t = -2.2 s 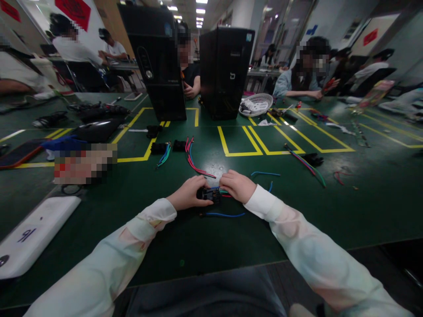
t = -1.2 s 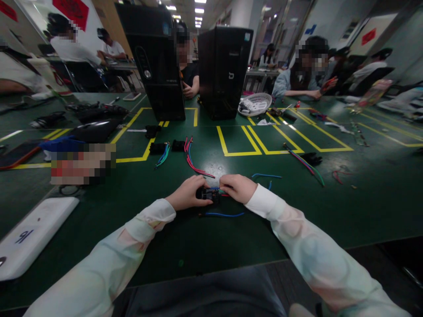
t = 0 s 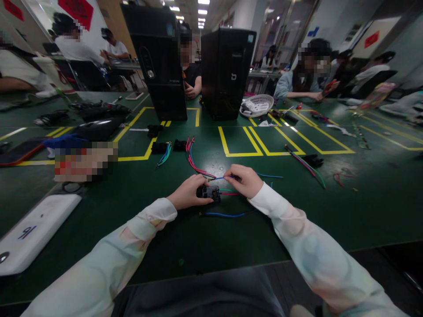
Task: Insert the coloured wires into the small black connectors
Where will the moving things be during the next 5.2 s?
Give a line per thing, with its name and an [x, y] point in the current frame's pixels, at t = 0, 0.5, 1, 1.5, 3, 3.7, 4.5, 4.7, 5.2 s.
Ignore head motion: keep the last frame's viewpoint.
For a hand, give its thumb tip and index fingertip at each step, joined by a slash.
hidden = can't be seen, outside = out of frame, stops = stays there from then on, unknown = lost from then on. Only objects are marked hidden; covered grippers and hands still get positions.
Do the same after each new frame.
blue wire: [228, 177] [210, 212] [225, 224] stops
left hand: [211, 201]/[208, 189] [211, 197]/[209, 188] [210, 196]/[213, 182] [210, 194]/[209, 184] stops
right hand: [226, 178]/[226, 180] [216, 215]/[215, 214] [235, 171]/[230, 172] [223, 191]/[225, 191] [225, 189]/[230, 189] [223, 187]/[221, 189] [222, 189]/[221, 190] [222, 191]/[221, 192] [219, 189]/[222, 191]

